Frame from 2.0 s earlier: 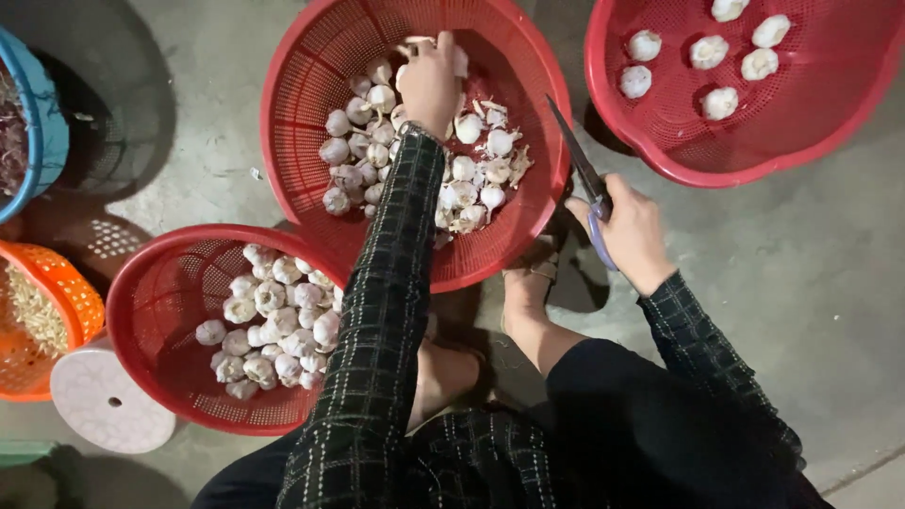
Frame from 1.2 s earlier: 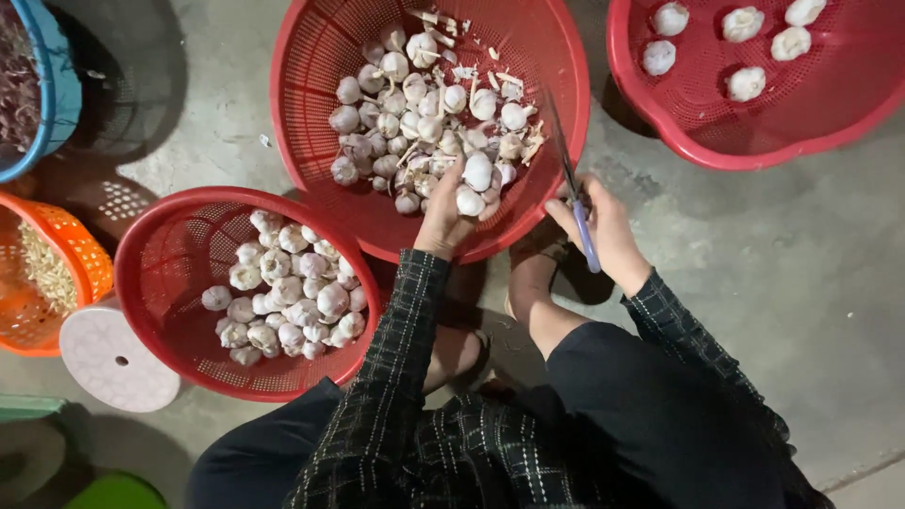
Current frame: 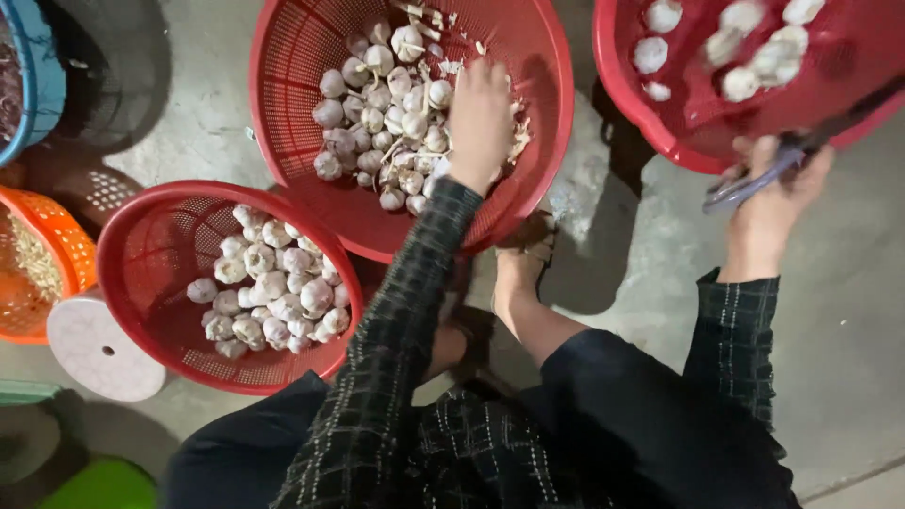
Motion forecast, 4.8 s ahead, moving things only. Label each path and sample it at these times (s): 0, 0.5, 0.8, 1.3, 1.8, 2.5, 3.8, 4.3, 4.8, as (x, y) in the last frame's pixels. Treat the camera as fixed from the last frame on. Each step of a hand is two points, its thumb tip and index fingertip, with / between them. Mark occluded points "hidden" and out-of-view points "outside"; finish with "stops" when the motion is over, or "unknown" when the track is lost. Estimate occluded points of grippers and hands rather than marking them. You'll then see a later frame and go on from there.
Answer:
purple-handled scissors: (803, 144) (570, 220) (546, 211) (545, 205) (562, 205) (538, 210) (558, 174) (609, 184) (536, 214)
white garlic bulb: hidden (478, 128) (485, 151) (484, 170) hidden hidden hidden hidden hidden
left hand: (505, 96)/(507, 74) (450, 110)/(471, 99) (460, 152)/(474, 136) (461, 157)/(469, 150) (454, 115)/(453, 108) (504, 197)/(490, 176) (352, 200)/(330, 163) (407, 140)/(407, 120) (393, 173)/(388, 141)
right hand: (763, 146)/(790, 139) (555, 244)/(582, 212) (534, 242)/(563, 201) (548, 233)/(550, 209) (549, 228)/(575, 205) (540, 237)/(552, 206) (539, 202)/(554, 196) (539, 254)/(541, 234) (532, 266)/(538, 235)

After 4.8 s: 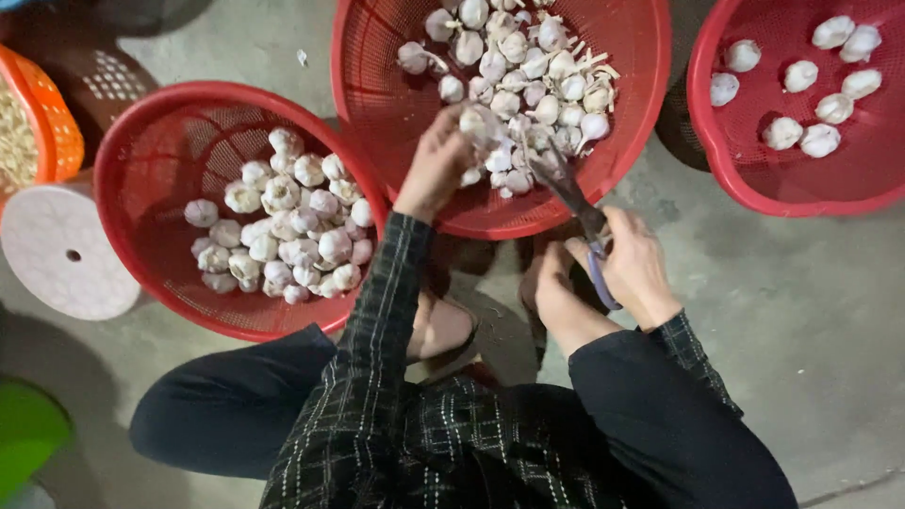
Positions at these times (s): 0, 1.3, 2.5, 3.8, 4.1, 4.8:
purple-handled scissors: (585, 219) (642, 204) (605, 210) (598, 218) (782, 220) (719, 226)
white garlic bulb: hidden hidden (552, 165) (570, 171) (792, 113) (844, 146)
left hand: (478, 136)/(477, 101) (346, 138)/(345, 145) (555, 176)/(546, 148) (571, 176)/(555, 159) (617, 75)/(628, 31) outside
right hand: (565, 268)/(581, 240) (540, 274)/(566, 252) (604, 241)/(614, 205) (585, 232)/(592, 216) (560, 221)/(564, 213) (535, 213)/(560, 195)

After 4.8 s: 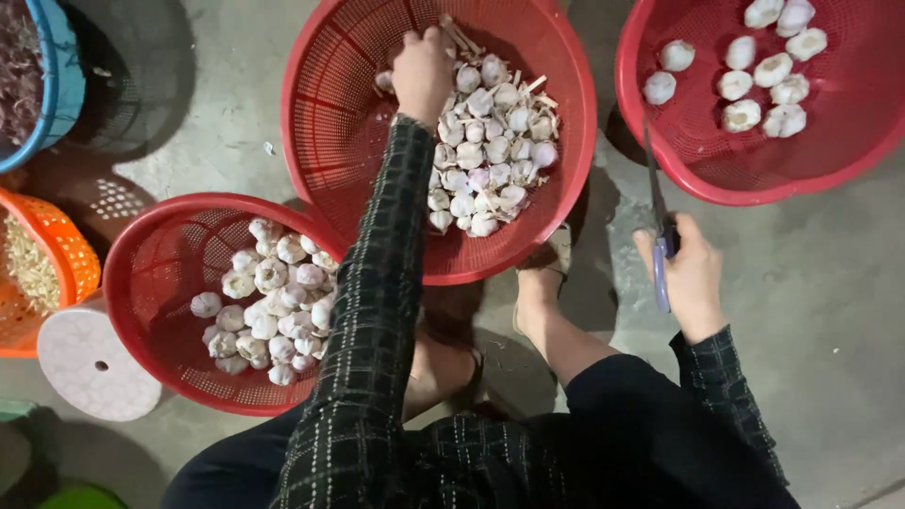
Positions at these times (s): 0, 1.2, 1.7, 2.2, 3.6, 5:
purple-handled scissors: (660, 216) (561, 206) (547, 201) (553, 200) (568, 220) (551, 225)
small white garlic bulb: hidden hidden hidden hidden (490, 142) (483, 191)
left hand: (438, 52)/(434, 33) (542, 253)/(518, 206) (527, 248)/(519, 256) (526, 243)/(524, 230) (497, 163)/(491, 125) (511, 199)/(501, 170)
right hand: (487, 244)/(508, 222) (541, 240)/(557, 226) (555, 213)/(532, 226) (563, 214)/(531, 221) (573, 255)/(584, 219) (554, 255)/(569, 218)

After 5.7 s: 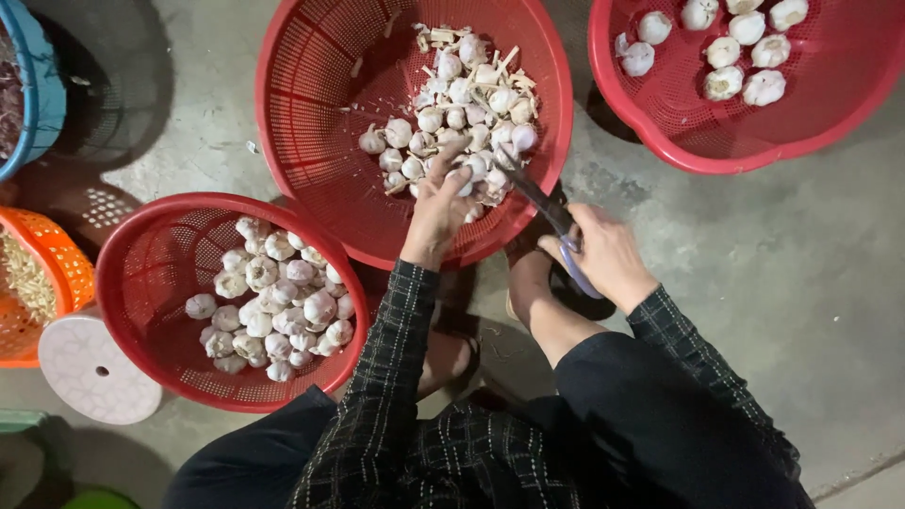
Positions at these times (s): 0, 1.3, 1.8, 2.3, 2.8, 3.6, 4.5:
purple-handled scissors: (553, 215) (685, 206) (578, 220) (540, 212) (547, 217) (522, 223) (514, 229)
pinkish garlic bulb: (523, 137) hidden (504, 151) (484, 174) (481, 180) (467, 205) (462, 199)
left hand: (471, 167)/(470, 145) (535, 140)/(541, 108) (492, 146)/(503, 119) (472, 178)/(476, 173) (483, 188)/(467, 159) (485, 221)/(464, 191) (470, 215)/(448, 186)
right hand: (559, 242)/(562, 208) (661, 209)/(670, 214) (580, 248)/(593, 215) (547, 245)/(557, 202) (554, 246)/(557, 218) (523, 252)/(543, 221) (514, 261)/(524, 225)

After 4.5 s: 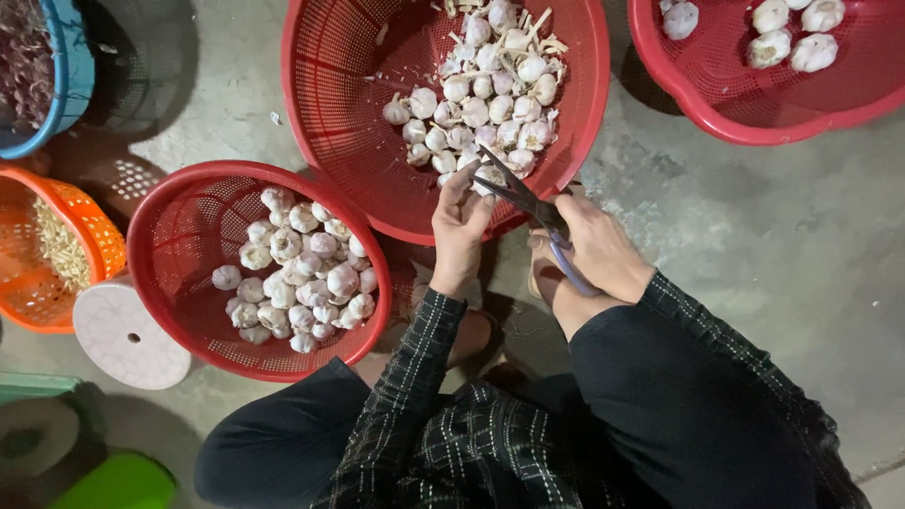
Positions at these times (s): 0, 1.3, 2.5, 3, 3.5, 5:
purple-handled scissors: (540, 212) (570, 186) (555, 195) (576, 193) (554, 197) (548, 196)
white garlic bulb: hidden hidden (490, 176) hidden hidden (489, 155)
small white garlic bulb: hidden hidden (391, 124) hidden hidden (477, 195)
left hand: (495, 197)/(473, 164) (425, 103)/(428, 72) (475, 178)/(476, 162) (390, 133)/(389, 109) (522, 192)/(512, 166) (471, 167)/(478, 146)
right hand: (539, 245)/(551, 207) (559, 211)/(586, 199) (568, 227)/(573, 196) (575, 220)/(586, 185) (556, 232)/(569, 185) (553, 231)/(562, 187)

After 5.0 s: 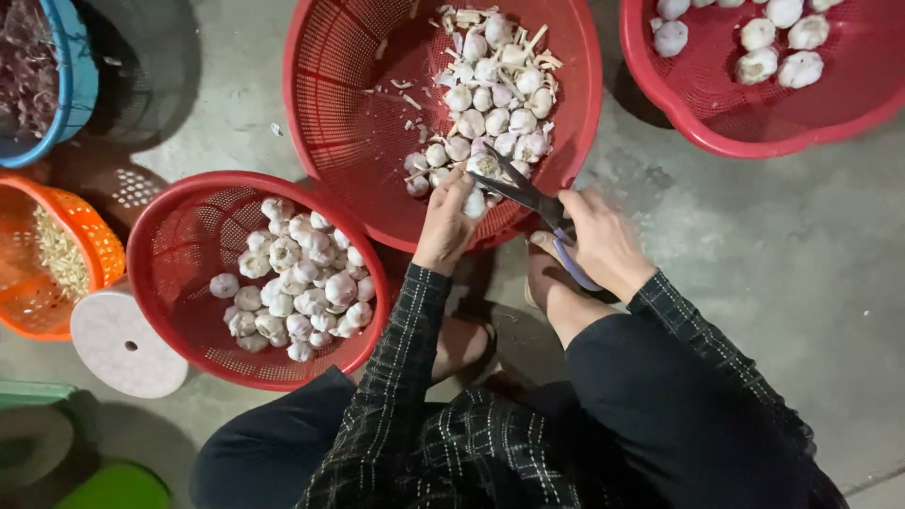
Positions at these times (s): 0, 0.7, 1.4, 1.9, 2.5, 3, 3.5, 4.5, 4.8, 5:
purple-handled scissors: (543, 206) (538, 211) (567, 220) (544, 224) (541, 223) (538, 225) (537, 220) (534, 222) (585, 212) (618, 189)
white garlic bulb: (485, 167) (491, 188) (483, 191) (490, 195) (493, 200) (491, 200) (493, 196) (466, 185) (458, 182) (607, 78)
small white garlic bulb: (474, 205) (485, 222) (472, 225) (475, 230) (480, 235) (480, 237) (491, 239) (485, 211) (467, 208) (588, 125)
left hand: (468, 179)/(475, 158) (486, 195)/(490, 181) (476, 198)/(475, 180) (499, 210)/(480, 183) (470, 196)/(486, 209) (474, 196)/(487, 210) (484, 203)/(499, 212) (506, 218)/(487, 200) (473, 174)/(470, 166) (551, 123)/(546, 77)
right hand: (549, 240)/(557, 197) (538, 246)/(551, 207) (566, 251)/(576, 226) (543, 248)/(560, 227) (534, 257)/(557, 203) (538, 253)/(558, 220) (546, 255)/(556, 216) (535, 253)/(552, 212) (574, 227)/(583, 210) (603, 208)/(619, 200)

